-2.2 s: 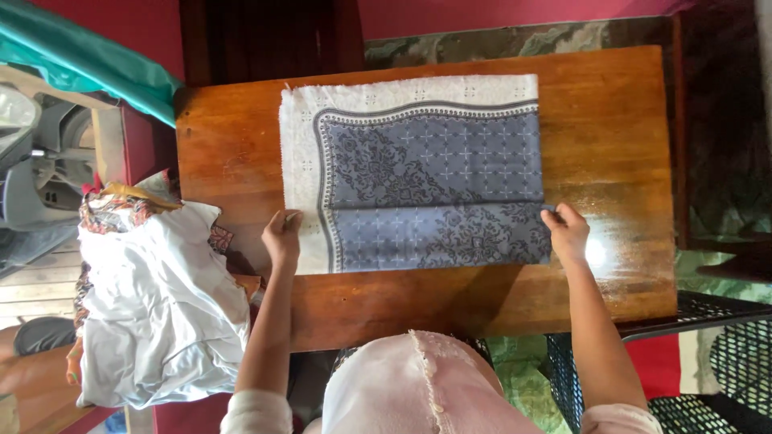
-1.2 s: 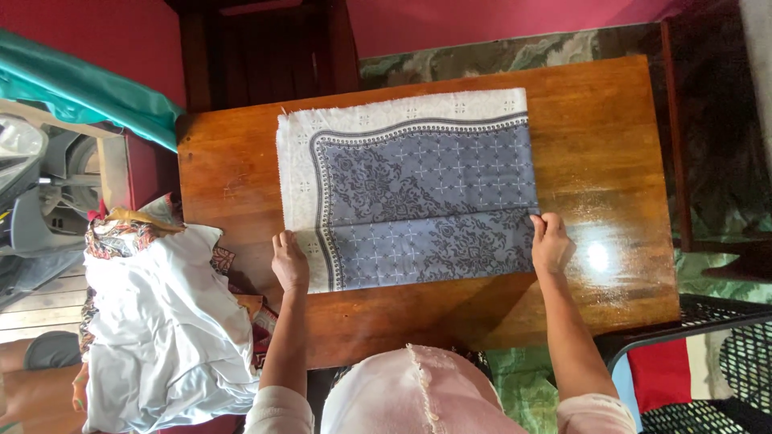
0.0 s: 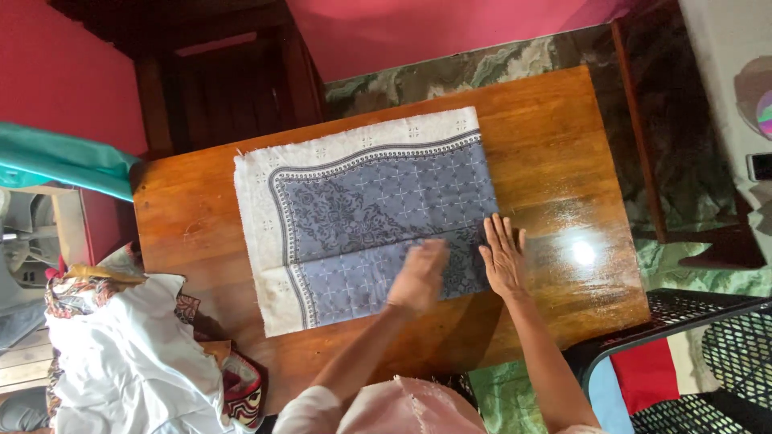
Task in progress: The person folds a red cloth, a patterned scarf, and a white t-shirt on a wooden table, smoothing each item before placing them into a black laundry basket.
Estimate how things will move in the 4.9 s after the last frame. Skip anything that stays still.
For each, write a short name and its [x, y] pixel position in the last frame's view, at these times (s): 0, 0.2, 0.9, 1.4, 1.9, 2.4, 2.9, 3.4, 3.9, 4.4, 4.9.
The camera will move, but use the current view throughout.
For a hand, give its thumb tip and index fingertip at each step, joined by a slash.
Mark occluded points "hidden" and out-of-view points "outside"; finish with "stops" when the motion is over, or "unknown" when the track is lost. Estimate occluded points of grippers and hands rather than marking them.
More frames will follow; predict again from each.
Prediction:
left hand: [438, 275]/[444, 248] [483, 272]/[485, 241] [356, 275]/[338, 249] [303, 278]/[281, 256] [297, 279]/[281, 255] [297, 281]/[279, 257] [418, 272]/[429, 237] [348, 282]/[336, 253] [299, 289]/[282, 264] [298, 291]/[281, 265] [347, 256]/[345, 229]
right hand: [481, 246]/[486, 218] [485, 244]/[486, 217] [485, 242]/[492, 213] [486, 239]/[495, 211] [298, 303]/[292, 273] [453, 251]/[459, 220] [482, 244]/[492, 213] [480, 244]/[492, 213] [391, 252]/[387, 252] [434, 256]/[438, 225] [422, 239]/[422, 210]

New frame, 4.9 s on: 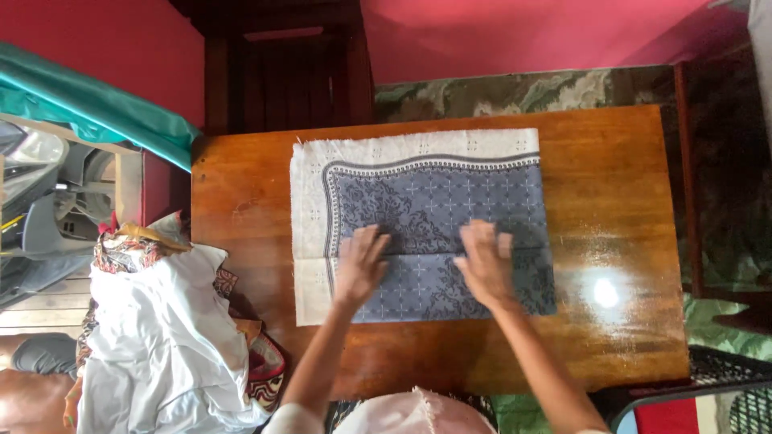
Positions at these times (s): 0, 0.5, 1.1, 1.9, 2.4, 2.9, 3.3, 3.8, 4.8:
blue and white patterned scarf: [421, 227] [421, 227] [421, 227] [430, 238] [420, 256] [423, 279] [420, 282] [419, 283] [421, 273]
left hand: [382, 260]/[385, 234] [334, 229]/[321, 202] [356, 181]/[350, 156] [326, 172]/[327, 162] [311, 228]/[312, 227] [310, 293]/[314, 296] [310, 307]/[318, 307] [311, 318]/[319, 312] [389, 278]/[384, 248]
right hand: [459, 256]/[466, 227] [515, 223]/[530, 194] [493, 170]/[500, 144] [522, 165]/[519, 151] [540, 219]/[538, 212] [554, 285]/[540, 277] [548, 300]/[535, 291] [546, 305]/[534, 295] [467, 291]/[473, 266]

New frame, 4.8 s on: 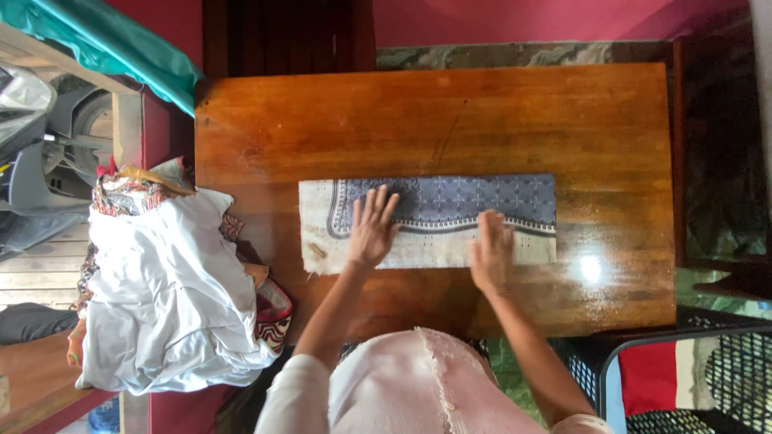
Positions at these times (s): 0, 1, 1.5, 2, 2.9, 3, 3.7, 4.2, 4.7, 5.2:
left hand: [398, 223]/[394, 194] [408, 213]/[404, 182] [419, 213]/[414, 175] [499, 206]/[499, 172] [338, 192]/[315, 170] [337, 192]/[312, 170] [414, 224]/[417, 193] [357, 224]/[332, 201] [379, 201]/[363, 173] [398, 228]/[387, 199]
right hand: [474, 238]/[481, 212] [515, 185]/[532, 163] [521, 193]/[535, 166] [523, 195]/[536, 167] [408, 187]/[399, 184] [374, 217]/[371, 187] [439, 226]/[443, 196] [521, 223]/[540, 197] [492, 193]/[502, 167] [465, 220]/[470, 193]

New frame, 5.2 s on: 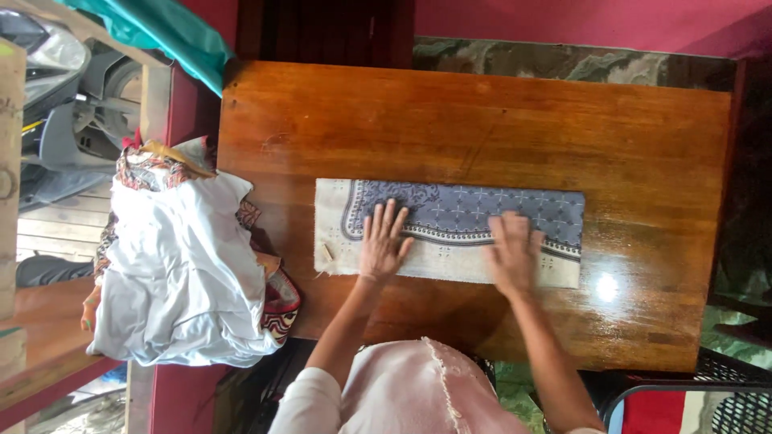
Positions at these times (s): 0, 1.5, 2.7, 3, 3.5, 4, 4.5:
blue and white patterned scarf: [448, 233] [448, 190] [442, 208] [442, 208] [447, 211] [438, 230] [443, 201]
left hand: [413, 238]/[406, 207] [405, 276]/[374, 246] [413, 288]/[407, 260] [399, 314]/[406, 284] [359, 305]/[365, 296] [381, 350]/[368, 338] [399, 217]/[407, 221]
right hand: [484, 239]/[493, 212] [575, 149]/[577, 148] [419, 239]/[404, 214] [454, 259]/[462, 227] [418, 338]/[413, 321] [437, 350]/[435, 349] [475, 250]/[472, 245]

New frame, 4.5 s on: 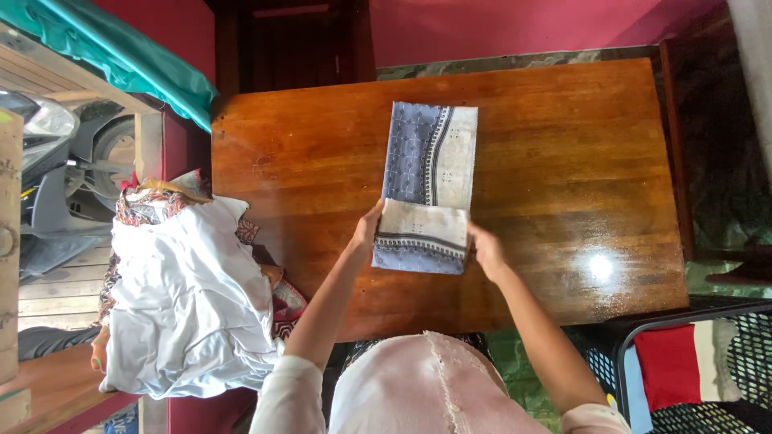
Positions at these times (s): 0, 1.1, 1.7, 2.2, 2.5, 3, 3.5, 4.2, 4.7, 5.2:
blue and white patterned scarf: [427, 189] [429, 178] [431, 170] [423, 170] [423, 170] [423, 170] [423, 170] [423, 185] [422, 174] [423, 181]
left hand: [389, 207]/[397, 212] [389, 198]/[387, 201] [398, 206]/[386, 182] [416, 207]/[406, 179] [418, 221]/[404, 195] [421, 228]/[410, 196] [415, 223]/[409, 189] [409, 212]/[405, 179] [425, 222]/[428, 192] [379, 226]/[395, 206]
right hand: [464, 227]/[461, 225] [461, 206]/[466, 207] [458, 201]/[475, 187] [425, 213]/[437, 184] [420, 221]/[428, 191] [438, 234]/[451, 201] [429, 211]/[433, 180] [450, 199]/[454, 190] [419, 201]/[420, 175] [468, 218]/[449, 197]

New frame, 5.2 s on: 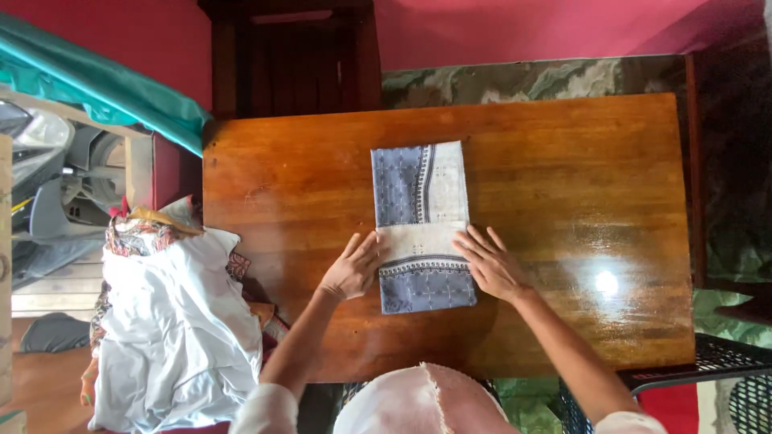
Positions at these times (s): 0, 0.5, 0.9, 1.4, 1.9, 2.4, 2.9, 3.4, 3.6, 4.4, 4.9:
blue and white patterned scarf: [422, 227] [421, 224] [420, 191] [417, 179] [414, 172] [415, 165] [411, 164] [413, 168] [412, 167] [417, 221] [417, 221]
left hand: [374, 268]/[392, 249] [382, 255]/[398, 250] [373, 199]/[376, 207] [381, 203]/[375, 204] [380, 186]/[377, 190] [381, 166]/[374, 172] [377, 169]/[371, 175] [380, 163]/[362, 156] [380, 164]/[364, 156] [403, 165]/[386, 141] [403, 207]/[388, 182]
right hand: [469, 264]/[448, 242] [475, 245]/[451, 240] [460, 218]/[461, 214] [450, 193]/[457, 187] [450, 168]/[458, 161] [449, 149]/[458, 151] [449, 141]/[457, 127] [404, 166]/[402, 138] [407, 157]/[409, 128] [421, 173]/[423, 146] [404, 209]/[407, 179]

